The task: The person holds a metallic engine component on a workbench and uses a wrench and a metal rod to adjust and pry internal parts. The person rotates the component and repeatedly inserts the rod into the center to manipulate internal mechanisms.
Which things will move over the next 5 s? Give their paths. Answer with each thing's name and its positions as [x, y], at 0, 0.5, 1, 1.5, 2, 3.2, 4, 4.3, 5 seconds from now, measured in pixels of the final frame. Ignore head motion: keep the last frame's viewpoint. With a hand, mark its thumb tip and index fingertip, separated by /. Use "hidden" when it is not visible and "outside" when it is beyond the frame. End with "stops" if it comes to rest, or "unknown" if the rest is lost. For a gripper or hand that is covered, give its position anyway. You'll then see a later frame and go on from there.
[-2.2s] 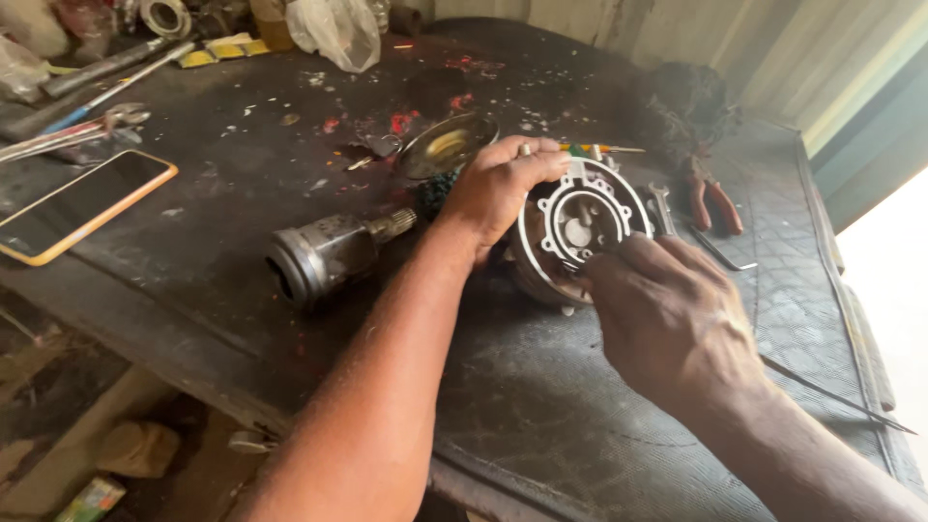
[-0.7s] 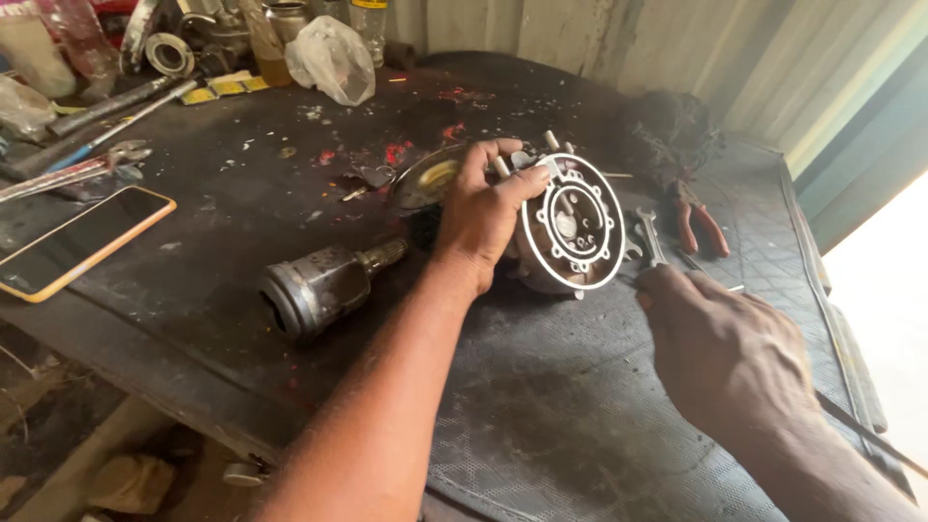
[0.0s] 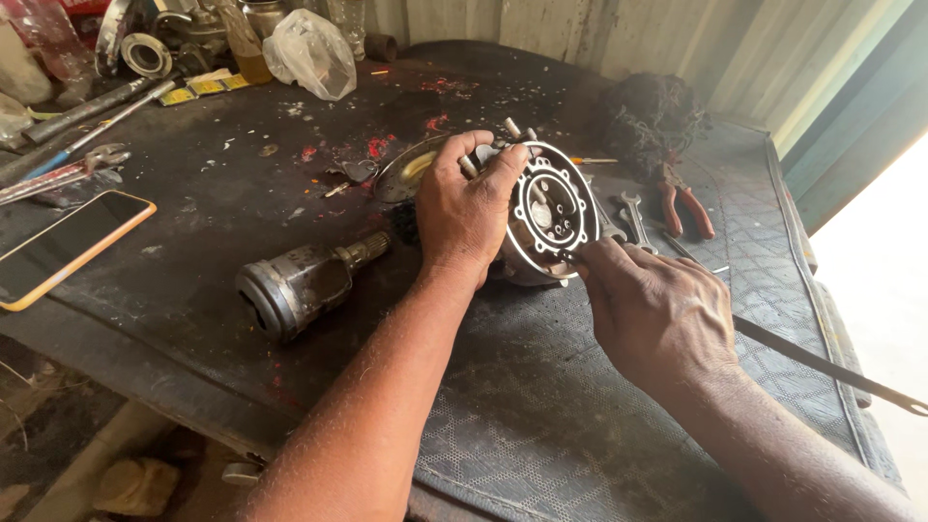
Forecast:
long flat metal blade: [760, 335] [760, 339] [747, 336] [745, 333] [737, 320] [752, 338] [757, 348] [759, 351] [751, 349]
right hand: [582, 270]/[586, 249] [592, 268]/[590, 260] [591, 267]/[591, 270] [591, 274]/[581, 265] [587, 270]/[574, 269] [586, 284]/[573, 278] [596, 290]/[580, 284] [593, 284]/[580, 273] [588, 287]/[579, 276]

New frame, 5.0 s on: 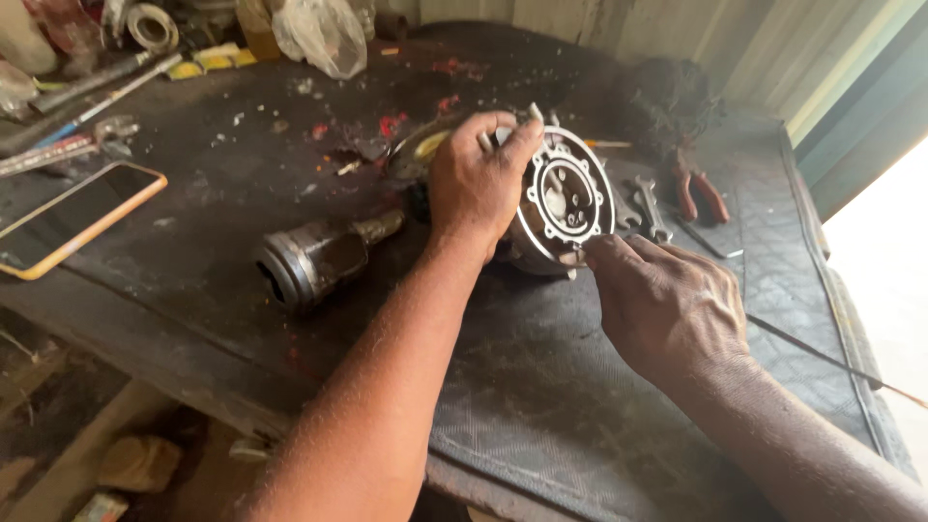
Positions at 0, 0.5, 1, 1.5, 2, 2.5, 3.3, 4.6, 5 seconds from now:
long flat metal blade: [766, 326] [767, 324] [776, 344] [768, 345] [769, 344] [759, 347] [766, 349] hidden [800, 163]
left hand: [539, 123]/[521, 127] [539, 128]/[521, 130] [544, 127]/[522, 127] [544, 124]/[522, 128] [535, 124]/[516, 134] [534, 126]/[513, 134] [530, 126]/[506, 130] [532, 123]/[515, 138] [496, 123]/[503, 134]
right hand: [602, 264]/[593, 254] [603, 261]/[596, 252] [607, 270]/[599, 255] [598, 268]/[597, 255] [599, 270]/[602, 259] [593, 271]/[596, 262] [595, 263]/[602, 253] [818, 172]/[818, 149] [808, 199]/[776, 202]

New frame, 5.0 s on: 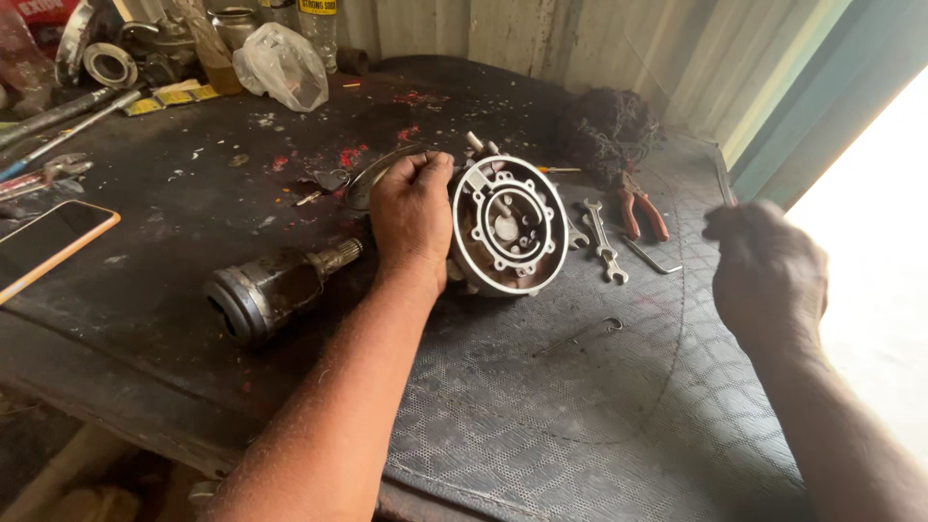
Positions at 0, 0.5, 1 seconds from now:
round metal engine component: [502, 225] [538, 240] [533, 242]
long flat metal blade: [724, 186] [731, 155] [768, 195]
left hand: [446, 155]/[455, 165] [511, 176]/[494, 199] [507, 211]/[489, 192]
right hand: [732, 218]/[707, 221] [672, 223]/[648, 240] [689, 218]/[667, 219]

